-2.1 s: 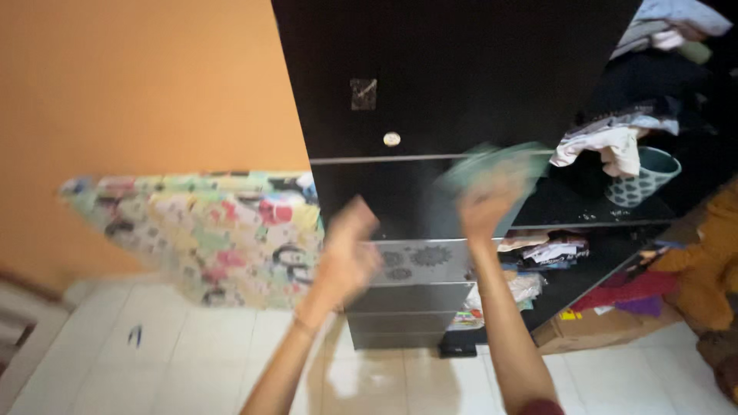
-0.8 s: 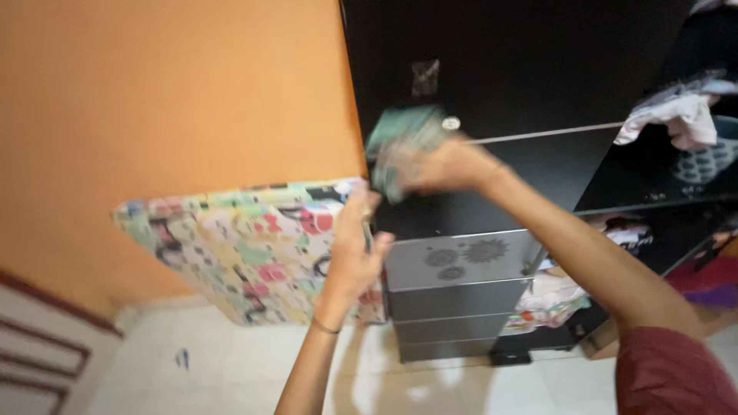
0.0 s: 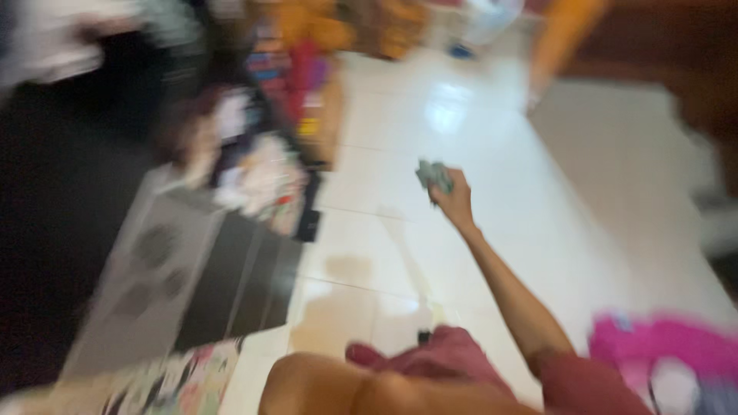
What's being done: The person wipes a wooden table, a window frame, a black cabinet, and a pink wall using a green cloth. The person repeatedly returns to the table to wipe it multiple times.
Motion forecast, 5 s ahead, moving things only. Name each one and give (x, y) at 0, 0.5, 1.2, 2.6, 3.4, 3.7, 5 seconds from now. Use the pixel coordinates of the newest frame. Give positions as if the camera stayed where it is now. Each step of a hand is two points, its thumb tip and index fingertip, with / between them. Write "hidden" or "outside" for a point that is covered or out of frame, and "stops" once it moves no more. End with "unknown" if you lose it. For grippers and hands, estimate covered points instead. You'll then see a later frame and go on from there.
green cloth: (434, 176) (556, 115) outside outside outside outside outside
left hand: (407, 254)/(412, 226) (556, 107)/(563, 85) (539, 17)/(528, 2) outside outside outside outside
right hand: (434, 185)/(441, 172) (545, 152)/(549, 134) outside outside outside outside outside

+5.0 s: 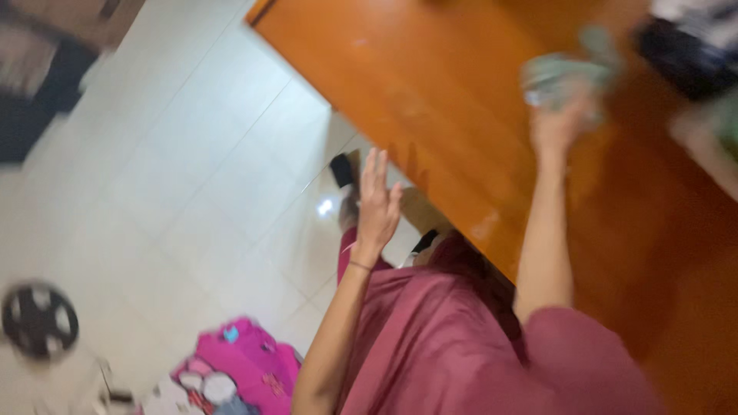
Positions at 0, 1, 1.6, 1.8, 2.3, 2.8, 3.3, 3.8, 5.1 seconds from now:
green cloth: (567, 83) (341, 3) (489, 105) (508, 230) (648, 308) (523, 177) (342, 79) (281, 26) (587, 197)
left hand: (399, 187)/(383, 155) (356, 41)/outside (484, 134)/(505, 111) (486, 232)/(521, 233) (575, 274)/(587, 245) (443, 207)/(449, 188) (317, 153)/(313, 133) (297, 53)/(278, 14) (552, 253)/(585, 230)
right hand: (529, 111)/(549, 89) (451, 101)/(453, 92) (457, 293)/(462, 283) (489, 306)/(494, 300) (598, 304)/(618, 306) (519, 215)/(532, 200) (350, 129)/(339, 106) (318, 65)/(322, 53) (502, 306)/(531, 315)

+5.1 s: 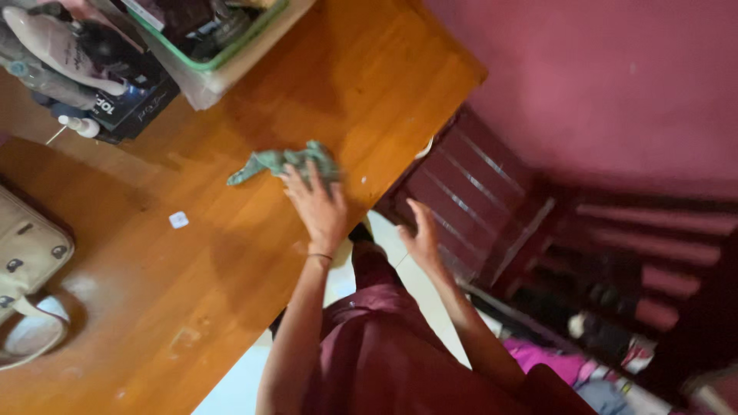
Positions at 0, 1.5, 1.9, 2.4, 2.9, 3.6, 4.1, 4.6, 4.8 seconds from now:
green cloth: (291, 164) (95, 390) outside (253, 243) (310, 185) (225, 236) outside (121, 302) (229, 217)
left hand: (344, 191)/(322, 164) outside (104, 402)/outside (291, 274)/(276, 245) (328, 188)/(300, 169) (228, 374)/(207, 376) outside (104, 380)/(82, 372) (168, 295)/(146, 279)
right hand: (400, 228)/(409, 203) (132, 407)/(110, 406) (208, 293)/(199, 283) (368, 255)/(357, 241) (376, 231)/(386, 202) (264, 257)/(228, 263) (199, 409)/outside (149, 321)/(111, 315) (236, 242)/(217, 221)

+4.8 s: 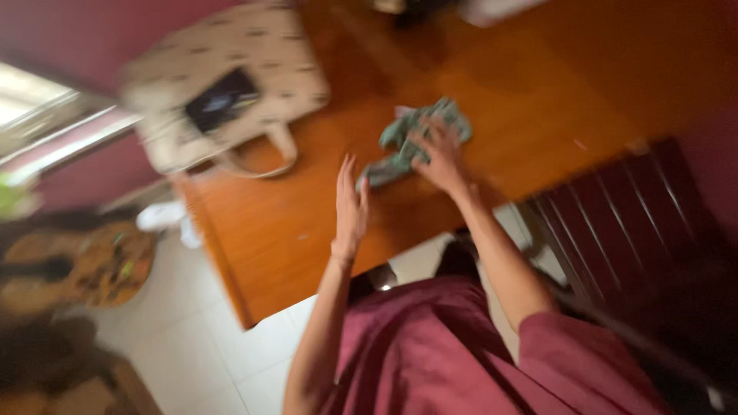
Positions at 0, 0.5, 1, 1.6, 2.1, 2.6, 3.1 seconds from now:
green cloth: (422, 134) (575, 142) (363, 182) (313, 217) (335, 191) (371, 175) (312, 204)
left hand: (364, 178)/(352, 156) (503, 170)/(502, 140) (402, 181)/(380, 156) (330, 229)/(316, 213) (341, 209)/(343, 185) (336, 206)/(332, 190) (357, 326)/(348, 316)
right hand: (415, 160)/(411, 134) (558, 150)/(579, 128) (412, 137)/(386, 126) (346, 139)/(337, 124) (400, 168)/(402, 150) (390, 219)/(376, 205) (334, 216)/(322, 212)

